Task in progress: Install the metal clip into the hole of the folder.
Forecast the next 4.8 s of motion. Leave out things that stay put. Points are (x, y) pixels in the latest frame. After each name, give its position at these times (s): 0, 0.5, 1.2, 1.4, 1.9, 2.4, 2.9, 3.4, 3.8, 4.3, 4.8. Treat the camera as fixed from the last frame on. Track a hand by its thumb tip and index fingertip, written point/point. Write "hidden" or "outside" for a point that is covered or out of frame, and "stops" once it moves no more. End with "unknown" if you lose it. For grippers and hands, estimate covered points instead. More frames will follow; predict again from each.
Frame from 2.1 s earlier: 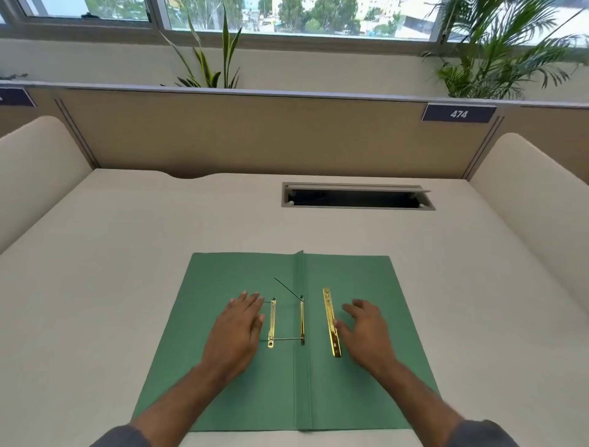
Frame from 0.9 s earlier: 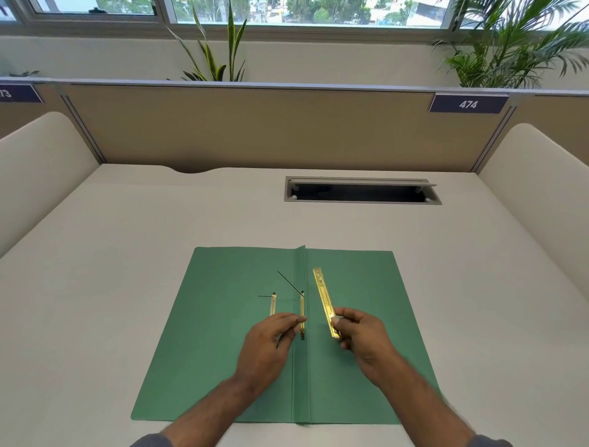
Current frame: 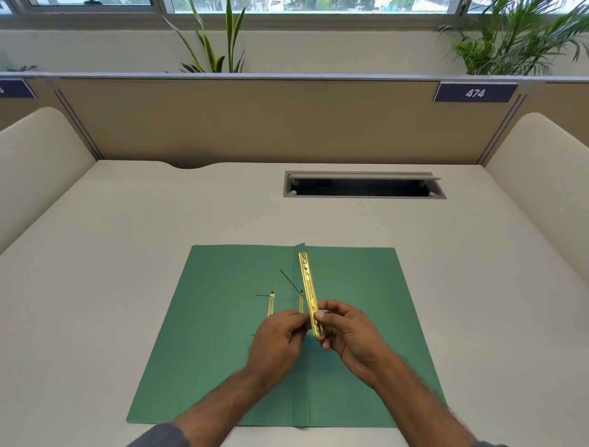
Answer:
gold metal clip bar: (310, 295) (302, 304) (280, 307) (278, 309) (281, 310) (289, 311) (298, 313) (301, 315) (303, 312) (302, 307) (302, 306)
left hand: (307, 324)/(317, 322) (299, 301)/(308, 303) (274, 305)/(280, 303) (271, 306)/(278, 304) (274, 307)/(280, 305) (283, 308)/(289, 307) (300, 313)/(297, 303) (303, 320)/(299, 299) (305, 318)/(303, 288) stops
right hand: (315, 318)/(311, 310) (309, 333)/(308, 319) (282, 287)/(275, 280) (282, 286)/(277, 284) (285, 287)/(279, 284) (298, 292)/(291, 285) (301, 334)/(295, 316) (292, 328)/(291, 322) (307, 321)/(307, 325) (308, 334)/(303, 333) (302, 331)/(301, 333)

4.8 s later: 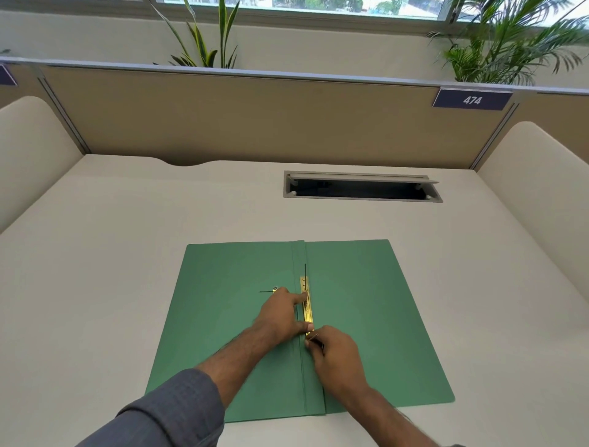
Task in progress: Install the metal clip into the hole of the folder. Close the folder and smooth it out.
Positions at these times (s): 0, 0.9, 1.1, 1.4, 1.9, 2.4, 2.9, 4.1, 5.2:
green paper folder: (298, 320) (298, 320) (298, 320) (298, 320) (298, 320) (298, 320) (298, 320) (297, 315) (351, 293)
left hand: (314, 325)/(305, 289) (314, 326)/(305, 290) (314, 323)/(307, 294) (309, 319)/(304, 292) (309, 320)/(304, 292) (308, 319)/(305, 293) (309, 316)/(305, 288) (178, 295)/(174, 303) (299, 296)/(285, 281)
right hand: (309, 336)/(308, 338) (319, 301)/(317, 295) (305, 289)/(302, 277) (309, 277)/(309, 279) (305, 275)/(306, 280) (310, 276)/(309, 277) (319, 291)/(314, 286) (311, 325)/(313, 312) (384, 252)/(374, 237)

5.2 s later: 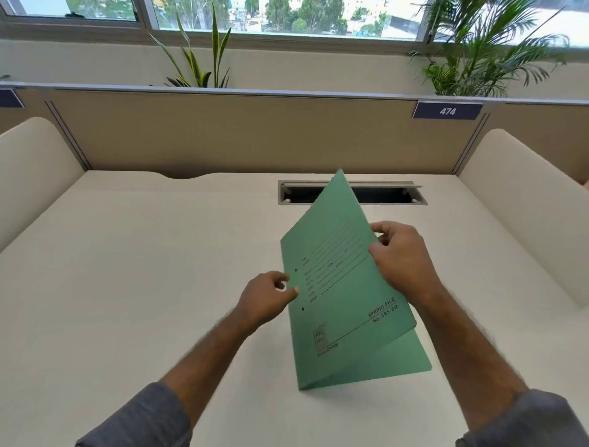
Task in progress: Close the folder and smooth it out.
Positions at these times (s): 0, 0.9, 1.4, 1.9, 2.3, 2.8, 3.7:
green paper folder: (345, 286) (306, 315) (306, 296) (288, 251) (276, 235) (242, 205) (233, 209)
left hand: (297, 291)/(284, 279) (270, 328)/(257, 316) (264, 321)/(258, 288) (244, 279)/(231, 256) (236, 277)/(231, 239) (198, 235)/(195, 211) (194, 234)/(188, 219)
right hand: (372, 244)/(362, 231) (360, 325)/(359, 318) (347, 303)/(352, 298) (340, 300)/(336, 277) (330, 275)/(324, 257) (294, 241)/(286, 226) (269, 242)/(272, 235)

